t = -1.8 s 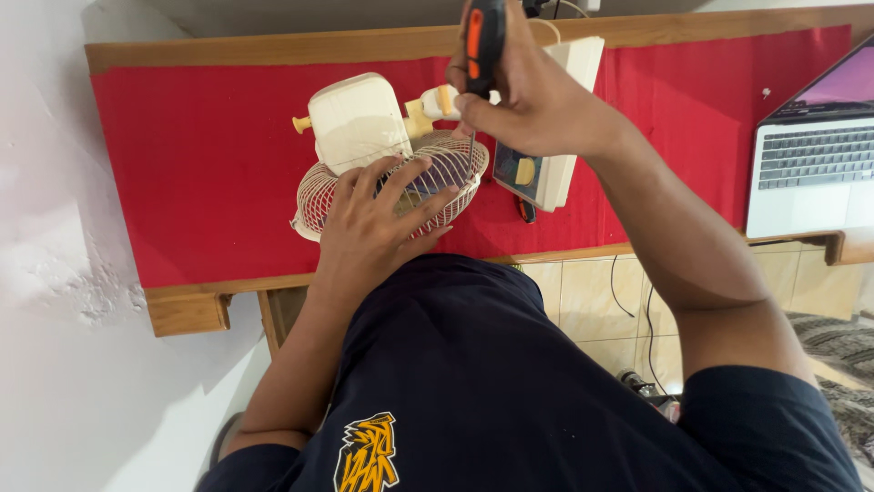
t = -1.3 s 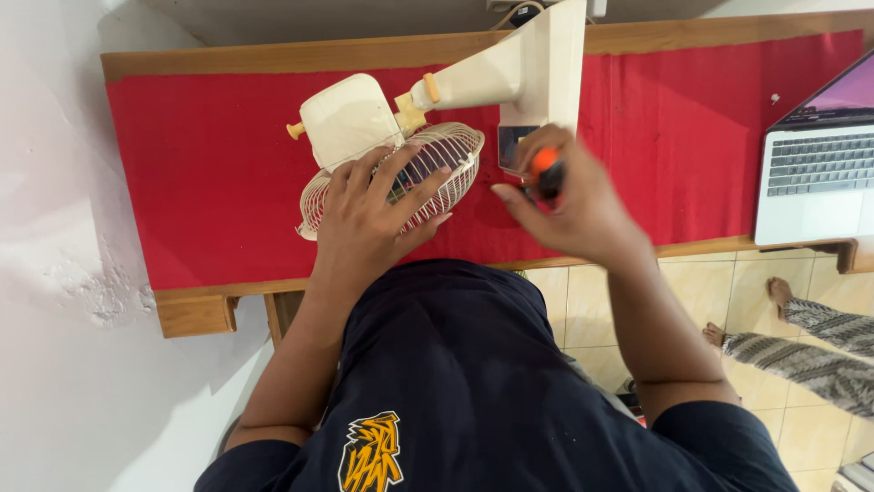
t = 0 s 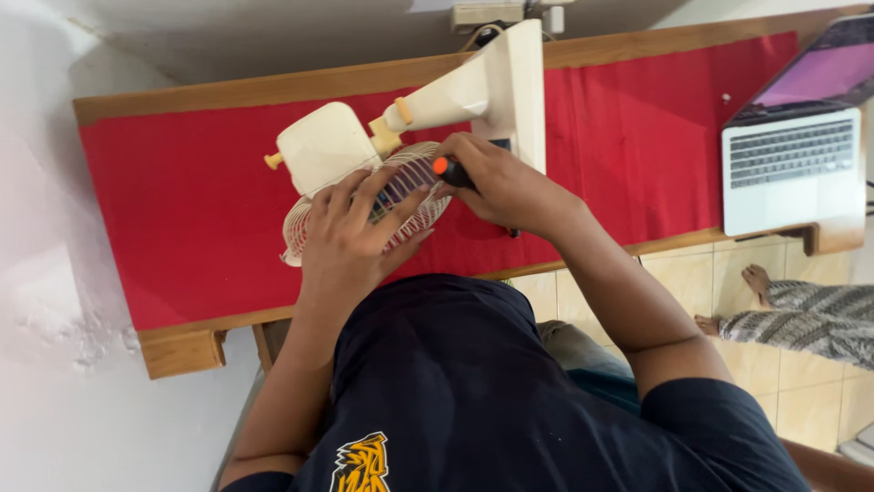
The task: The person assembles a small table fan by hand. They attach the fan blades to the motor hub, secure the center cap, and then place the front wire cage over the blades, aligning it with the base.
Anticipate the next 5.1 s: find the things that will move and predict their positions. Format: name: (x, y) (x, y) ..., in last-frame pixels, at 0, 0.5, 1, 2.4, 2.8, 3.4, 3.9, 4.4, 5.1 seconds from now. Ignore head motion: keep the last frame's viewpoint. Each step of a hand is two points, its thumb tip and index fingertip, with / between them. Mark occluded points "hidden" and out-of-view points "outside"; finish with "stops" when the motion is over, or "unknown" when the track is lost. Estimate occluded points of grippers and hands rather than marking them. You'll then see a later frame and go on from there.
cream table fan with wire cage: (385, 153) (379, 155) (379, 157) (386, 151) (391, 155) (392, 151) (392, 155) (384, 173) (350, 191)
large black and orange screwdriver: (452, 172) (454, 177) (457, 181) (554, 169) (610, 142) (496, 192) (518, 176) (497, 190) (444, 212)
left hand: (421, 230)/(422, 189) (424, 231)/(421, 193) (425, 236)/(421, 194) (424, 238)/(419, 182) (394, 216)/(350, 155) (352, 199)/(302, 150) (318, 210)/(297, 185) (315, 230)/(308, 213) (294, 166)/(300, 157)
right hand: (447, 191)/(443, 155) (453, 189)/(444, 163) (457, 188)/(444, 170) (508, 189)/(542, 151) (580, 128)/(603, 121) (457, 209)/(486, 167) (459, 204)/(508, 145) (441, 221)/(487, 162) (390, 241)/(432, 194)

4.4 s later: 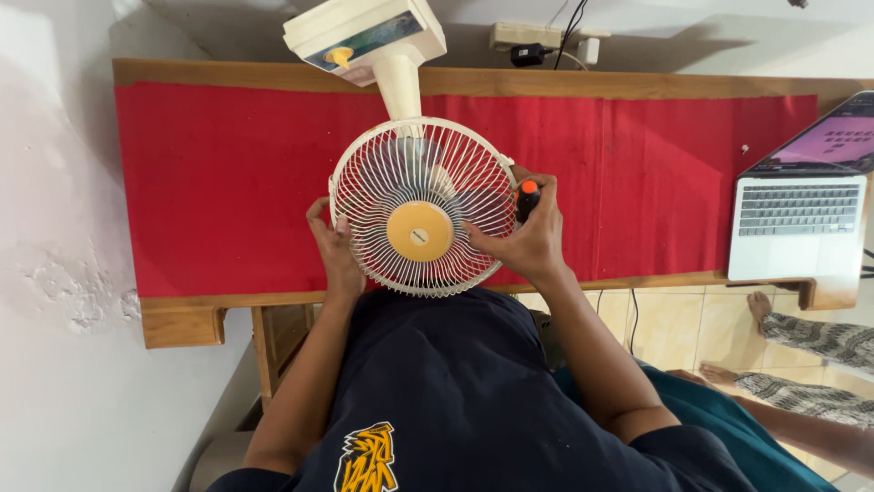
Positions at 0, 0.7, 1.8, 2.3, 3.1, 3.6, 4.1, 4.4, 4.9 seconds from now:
cream table fan with wire cage: (417, 171) (385, 183) (376, 185) (379, 180) (412, 176) (445, 155) (437, 158) (436, 159) (424, 154)
large black and orange screwdriver: (526, 202) (475, 216) (454, 215) (490, 210) (504, 195) (543, 176) (557, 178) (527, 183) (446, 161)
left hand: (339, 217)/(332, 199) (333, 150)/(338, 143) (318, 148)/(336, 150) (361, 153)/(354, 127) (344, 178)/(361, 146) (347, 150)/(367, 113) (368, 151)/(374, 120) stops
right hand: (466, 225)/(520, 174) (418, 237)/(467, 196) (405, 231)/(444, 196) (461, 196)/(462, 199) (471, 190)/(482, 178) (487, 171)/(529, 145) (520, 169)/(547, 141) (492, 195)/(538, 165) (409, 171)/(445, 138)

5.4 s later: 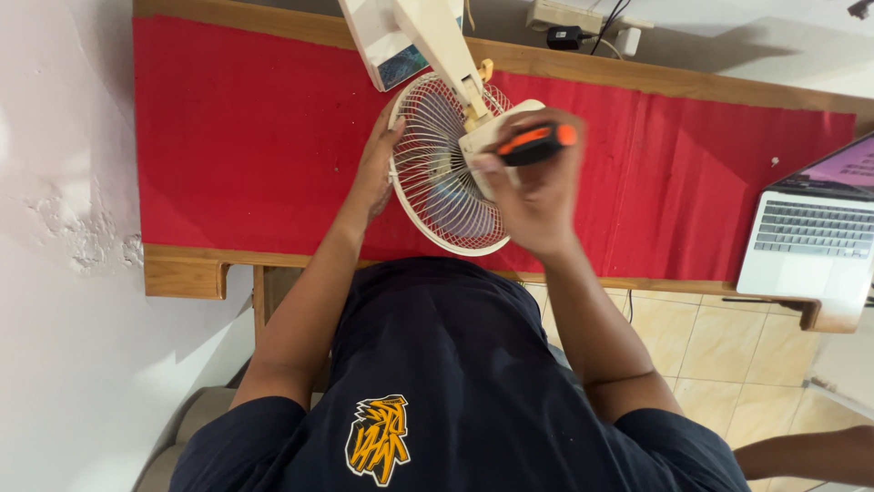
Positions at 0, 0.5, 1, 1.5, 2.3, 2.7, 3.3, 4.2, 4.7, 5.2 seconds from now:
cream table fan with wire cage: (460, 134) (459, 142) (456, 156) (458, 159) (477, 184) (478, 164) (480, 158) (461, 148) (458, 147) (466, 158)
large black and orange screwdriver: (523, 146) (560, 196) (532, 197) (535, 197) (582, 81) (566, 61) (580, 65) (577, 132) (576, 151) (563, 193)
left hand: (401, 118)/(411, 90) (392, 126)/(401, 99) (419, 157)/(410, 118) (411, 152)/(415, 122) (345, 119)/(408, 130) (349, 115)/(405, 135) (350, 120)/(395, 125) (427, 197)/(430, 179) (420, 198)/(422, 182) (400, 187)/(392, 165)
right hand: (481, 160)/(524, 127) (537, 187)/(551, 181) (479, 249)/(519, 184) (481, 248)/(522, 179) (488, 131)/(553, 72) (490, 68)/(546, 71) (548, 26)/(539, 60) (510, 149)/(493, 147) (562, 149)/(586, 129) (569, 148)/(601, 117)

